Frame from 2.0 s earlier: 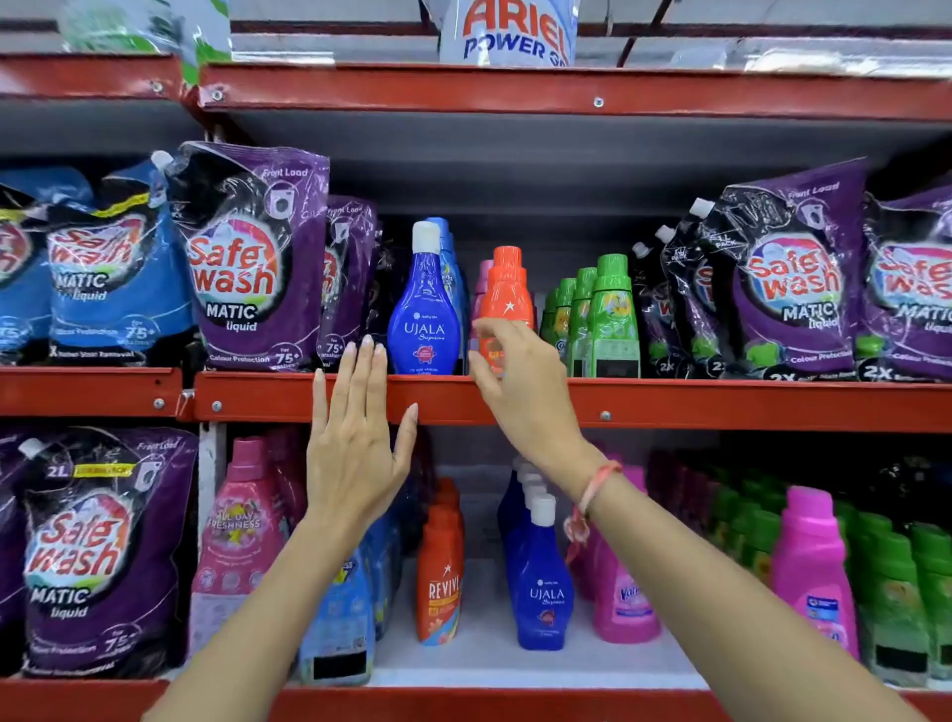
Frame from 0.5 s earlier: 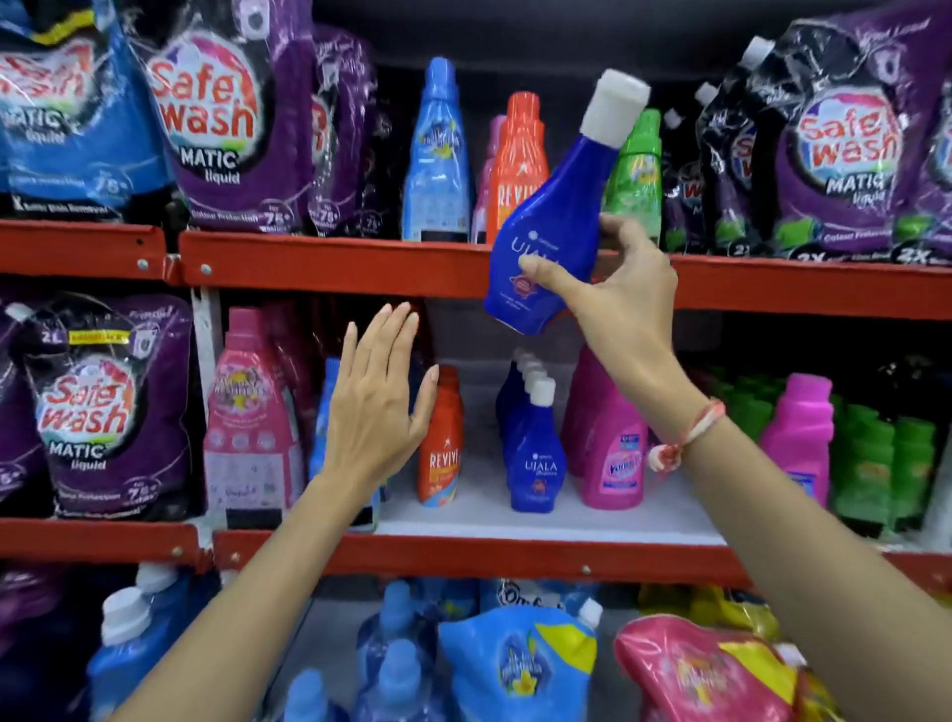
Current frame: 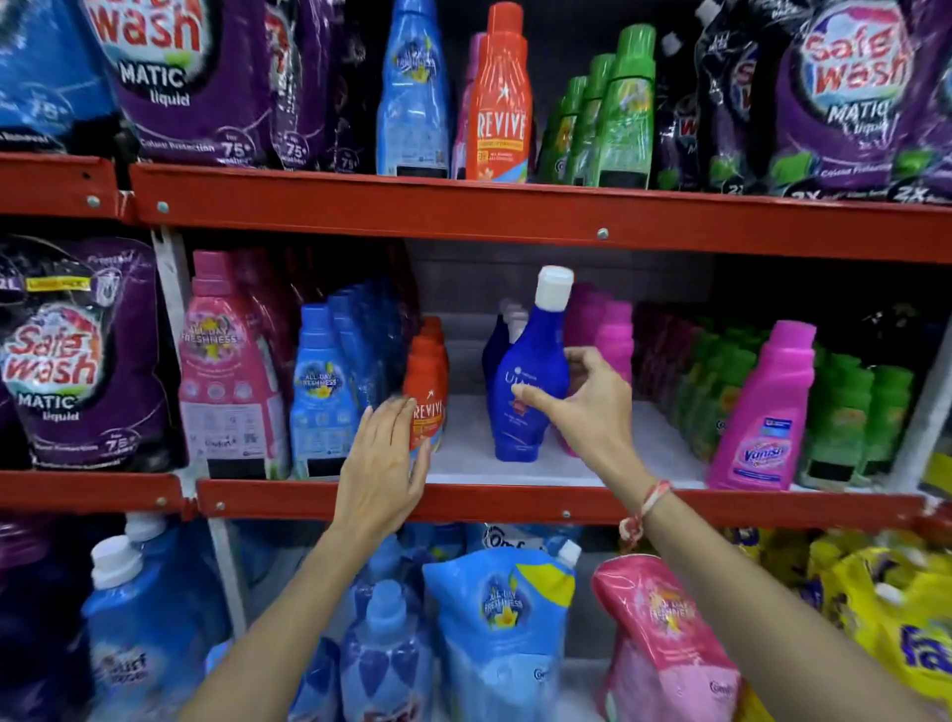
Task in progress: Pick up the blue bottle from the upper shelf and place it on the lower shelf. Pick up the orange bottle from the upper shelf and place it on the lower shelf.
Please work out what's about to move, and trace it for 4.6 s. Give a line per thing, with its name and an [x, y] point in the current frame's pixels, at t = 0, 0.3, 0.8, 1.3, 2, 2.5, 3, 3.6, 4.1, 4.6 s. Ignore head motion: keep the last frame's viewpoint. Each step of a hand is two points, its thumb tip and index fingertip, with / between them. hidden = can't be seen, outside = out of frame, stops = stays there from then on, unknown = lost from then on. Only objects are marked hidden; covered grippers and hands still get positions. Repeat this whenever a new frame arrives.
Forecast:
dark blue Ujala bottle with white cap: [531, 377] [532, 413] stops
orange Revive bottle: [500, 100] [500, 100] [500, 100] [500, 100] [498, 106] [552, 52] [508, 263] [447, 412] [433, 420] [434, 424]
left hand: [425, 441]/[409, 406] [420, 466]/[404, 435] [424, 473]/[395, 471] [423, 471]/[398, 482] [423, 471]/[393, 488] [422, 474]/[393, 487] [434, 485]/[391, 485] [438, 495]/[386, 487] [439, 494]/[387, 489] [442, 497]/[397, 484]
right hand: [517, 391]/[554, 361] [518, 428]/[552, 403] [517, 440]/[553, 408] [542, 211]/[548, 196] [474, 151]/[496, 141] [509, 95]/[561, 72] [478, 307]/[522, 274] [425, 438]/[467, 410] [413, 446]/[452, 419] [547, 436]/[553, 426]

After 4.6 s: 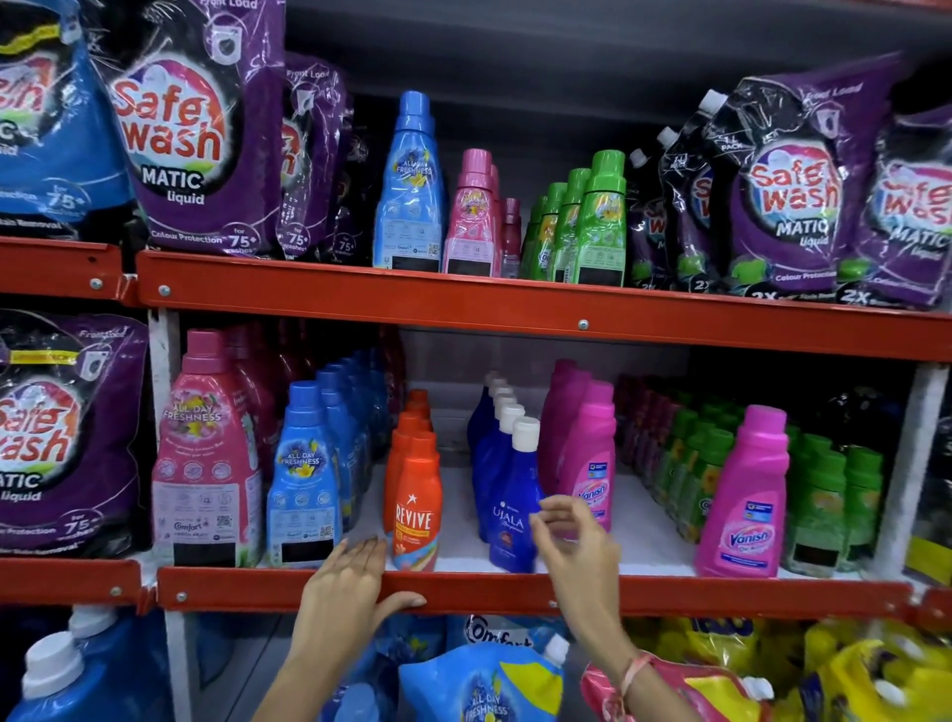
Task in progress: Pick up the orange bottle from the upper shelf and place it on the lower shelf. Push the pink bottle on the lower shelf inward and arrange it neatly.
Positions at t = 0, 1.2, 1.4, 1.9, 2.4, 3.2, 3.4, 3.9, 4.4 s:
pink Vanish bottle: [748, 496] [647, 478] [615, 480] [613, 486] stops
left hand: [424, 586]/[375, 569] [427, 578]/[370, 569] [426, 581]/[372, 572] [432, 581]/[385, 552] [378, 485]/[413, 499] [373, 511]/[383, 512] [428, 533]/[431, 527] [484, 486]/[489, 493] [472, 493]/[494, 535]
right hand: [533, 520]/[539, 510] [609, 498]/[677, 480] [581, 504]/[645, 484] [589, 504]/[645, 482] [443, 483]/[416, 537] [454, 487]/[432, 514] [521, 503]/[492, 515] [556, 511]/[528, 544] [556, 491]/[532, 538]

